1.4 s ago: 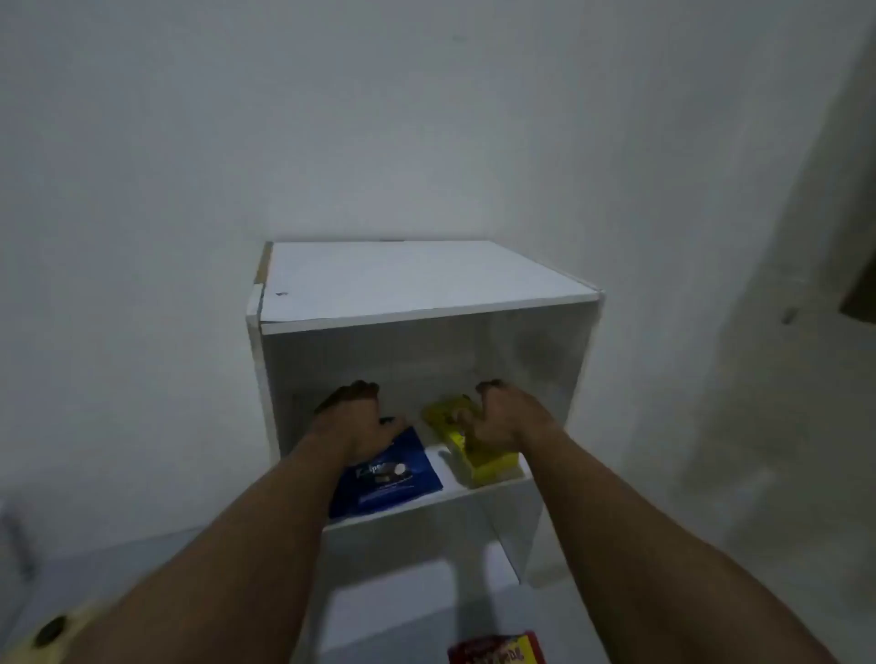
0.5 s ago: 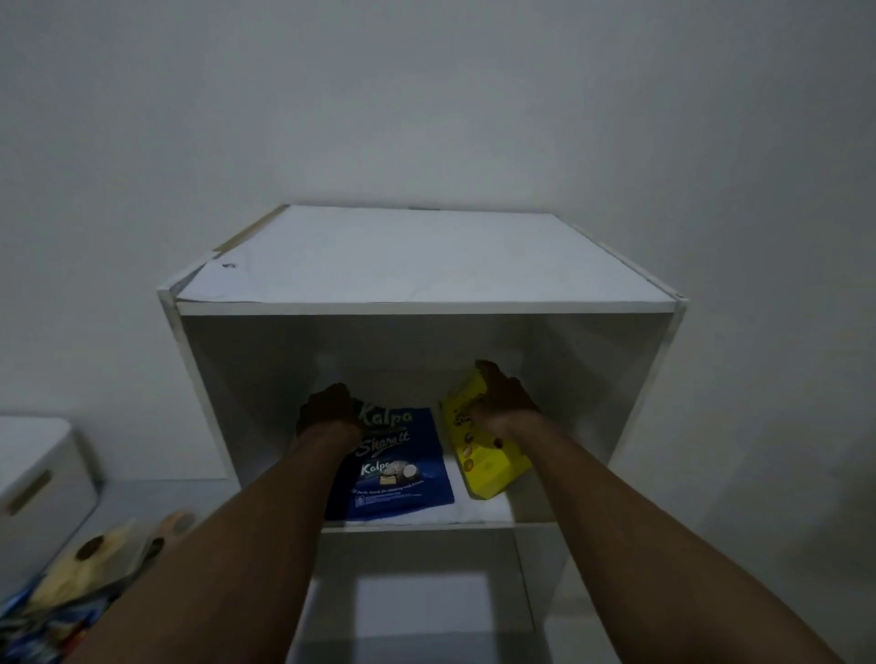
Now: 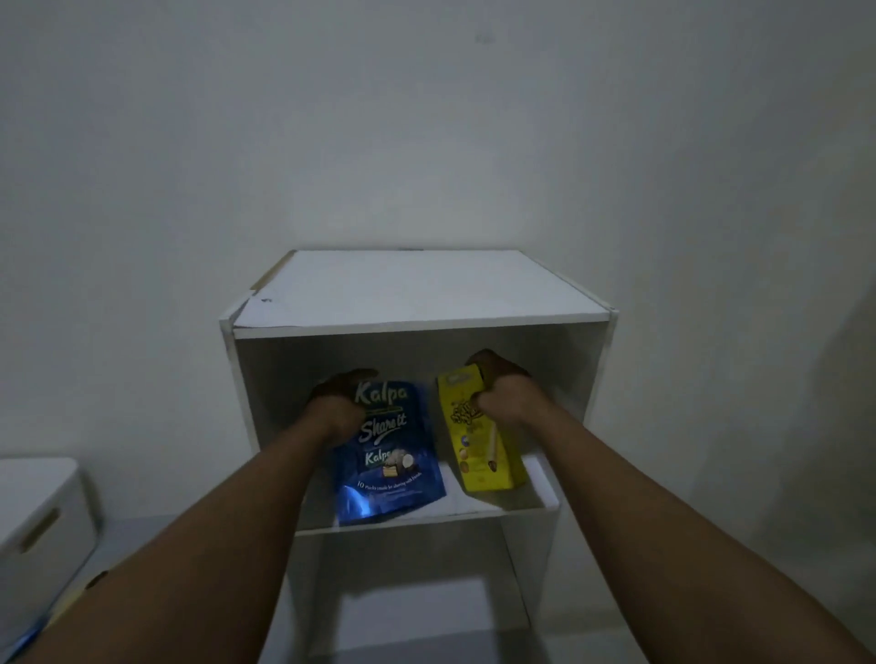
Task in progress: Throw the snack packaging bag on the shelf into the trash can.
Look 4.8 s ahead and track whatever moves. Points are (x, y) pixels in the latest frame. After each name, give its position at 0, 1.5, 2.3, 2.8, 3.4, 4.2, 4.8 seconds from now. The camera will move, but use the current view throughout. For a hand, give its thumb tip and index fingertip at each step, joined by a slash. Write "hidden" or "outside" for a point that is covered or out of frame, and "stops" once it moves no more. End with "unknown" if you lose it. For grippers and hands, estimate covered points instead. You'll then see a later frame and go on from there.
blue Kalpa snack pouch: (386, 452) outside outside outside stops
yellow snack box: (478, 430) outside outside outside stops
left hand: (360, 409)/(371, 379) outside outside outside outside outside outside
right hand: (482, 403)/(469, 373) outside outside outside outside outside outside

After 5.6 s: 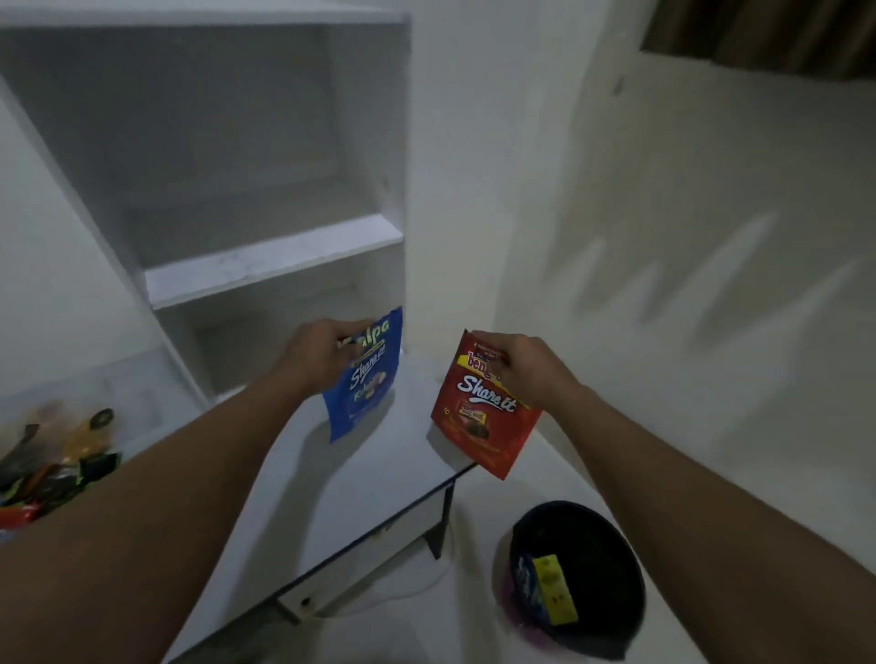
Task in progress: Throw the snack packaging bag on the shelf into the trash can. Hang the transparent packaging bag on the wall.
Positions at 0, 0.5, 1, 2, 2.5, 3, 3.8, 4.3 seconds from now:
blue Kalpa snack pouch: (364, 374) (575, 435) (594, 504) (621, 612) hidden hidden hidden hidden
red Share It snack pouch: (486, 404) (656, 494) (640, 546) (658, 609) hidden hidden hidden hidden
left hand: (358, 345)/(371, 323) (553, 395)/(564, 377) (576, 481)/(578, 465) (495, 357)/(457, 325) (84, 398)/(25, 346) outside outside outside
right hand: (495, 361)/(475, 331) (668, 456)/(654, 423) (648, 526)/(640, 498) (584, 359)/(602, 331) (245, 354)/(303, 287) outside outside/(17, 389) outside/(17, 410)

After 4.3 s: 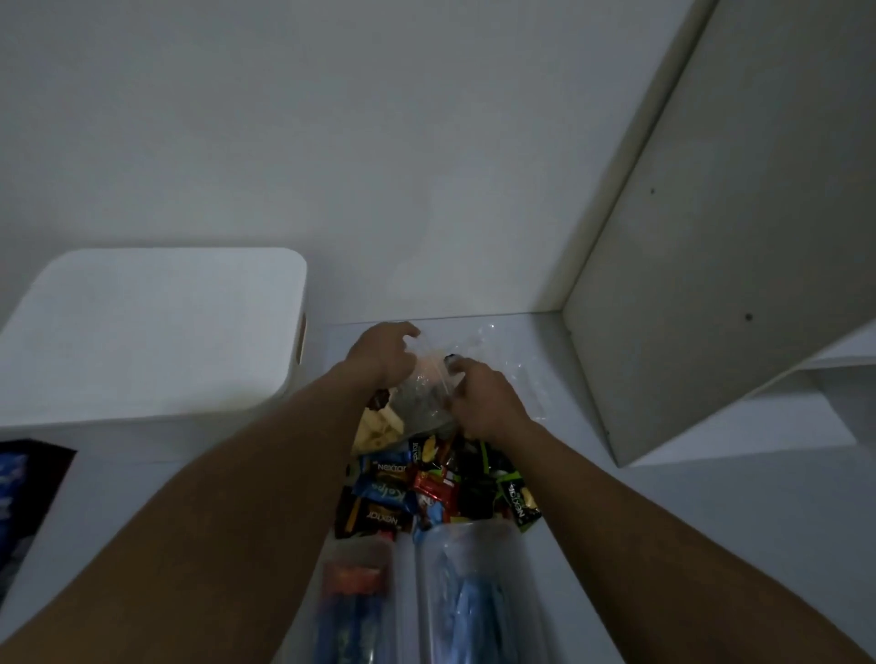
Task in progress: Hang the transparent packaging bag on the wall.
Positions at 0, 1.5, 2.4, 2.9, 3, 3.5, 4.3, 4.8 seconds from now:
clear bag of yellow sticks: (382, 415) (445, 84) outside outside outside outside outside outside
left hand: (413, 357)/(417, 333) outside outside outside outside outside outside outside
right hand: (437, 397)/(446, 368) outside outside outside outside outside outside outside

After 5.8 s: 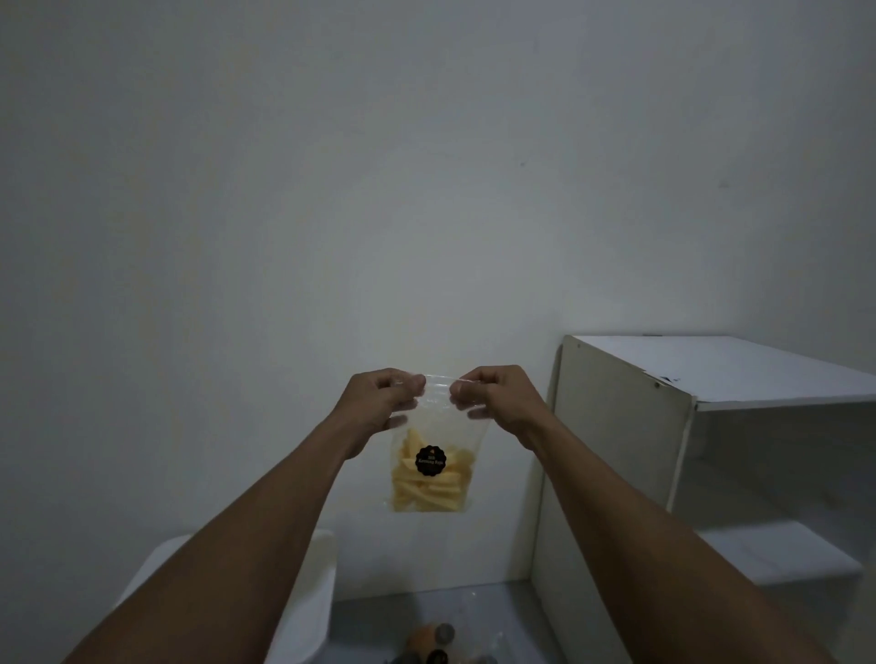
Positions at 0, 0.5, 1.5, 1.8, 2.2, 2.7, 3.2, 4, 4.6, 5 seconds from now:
clear bag of yellow sticks: (434, 448) (431, 452) (437, 477) (419, 481) (438, 495) (419, 546) (407, 559) (401, 577) stops
clear bag of dark snacks: outside outside outside outside outside outside outside outside (429, 606) (426, 524)
left hand: (421, 380)/(422, 387) (422, 372)/(409, 375) (427, 418)/(430, 421) (421, 415)/(415, 416) (411, 478)/(414, 483) (392, 541)/(388, 553) (380, 561)/(379, 568) (416, 650)/(415, 634) (410, 610)/(410, 608) (422, 490)/(419, 493)
right hand: (456, 388)/(454, 392) (456, 384)/(452, 391) (453, 419)/(448, 432) (461, 448)/(452, 449) (462, 466)/(460, 462) (434, 542)/(436, 542) (430, 562)/(429, 553) (463, 652)/(475, 620) (450, 574)/(456, 575) (443, 483)/(446, 478)

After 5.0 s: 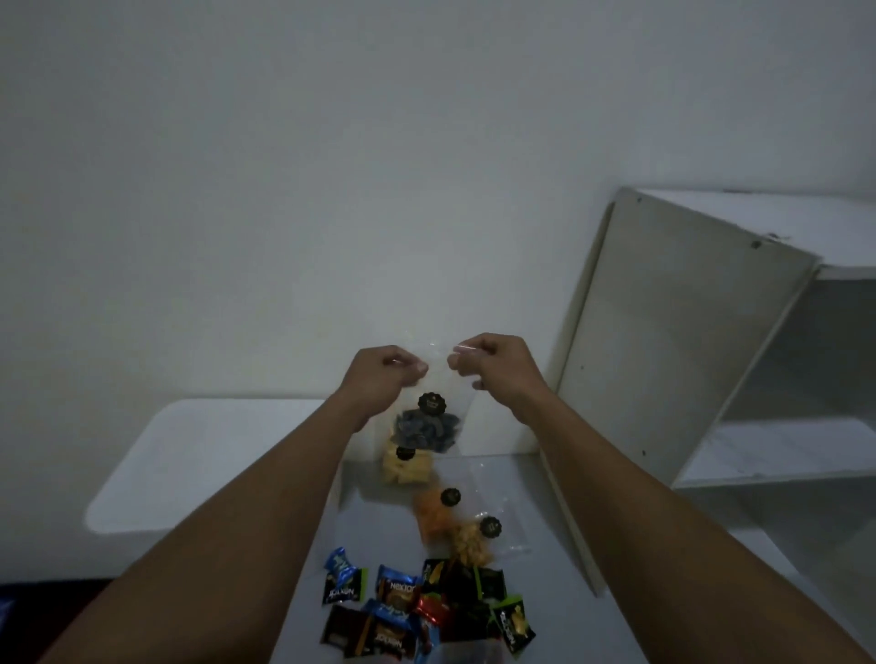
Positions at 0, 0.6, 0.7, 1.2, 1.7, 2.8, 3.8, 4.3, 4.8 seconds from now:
clear bag of dark snacks: (430, 403) (420, 350) (420, 343) (421, 332) (429, 329) (426, 319) (419, 345) (443, 353) (427, 360)
left hand: (426, 367)/(423, 370) (415, 277)/(413, 284) (408, 269)/(406, 274) (416, 258)/(412, 264) (419, 252)/(421, 254) (421, 246)/(418, 251) (422, 277)/(426, 281) (431, 296)/(436, 300) (419, 297)/(417, 294)
right hand: (451, 360)/(455, 354) (450, 285)/(452, 285) (454, 275)/(456, 279) (452, 267)/(454, 270) (447, 251)/(445, 258) (473, 253)/(470, 259) (440, 279)/(443, 288) (456, 305)/(447, 312) (462, 324)/(450, 329)

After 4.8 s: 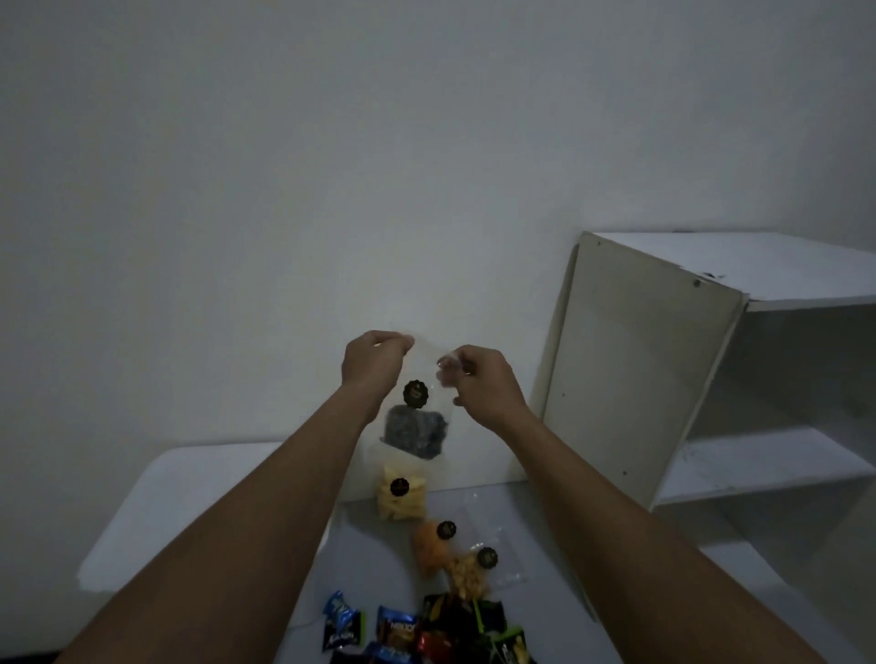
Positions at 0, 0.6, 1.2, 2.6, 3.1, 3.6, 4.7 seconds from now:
clear bag of dark snacks: (418, 400) (428, 431) (458, 456) (465, 471) stops
clear bag of orange snacks: (441, 537) (441, 537) (441, 537) (445, 507) (427, 432) (411, 386) (423, 362)
left hand: (407, 341)/(406, 338) (405, 452)/(412, 450) (439, 472)/(437, 474) (431, 490)/(438, 492) (413, 401)/(414, 407) (399, 331)/(401, 332) (405, 307)/(405, 314)
right hand: (448, 364)/(438, 369) (444, 413)/(446, 413) (479, 456)/(478, 451) (460, 482)/(469, 478) (444, 399)/(444, 399) (426, 328)/(428, 335) (446, 314)/(445, 320)

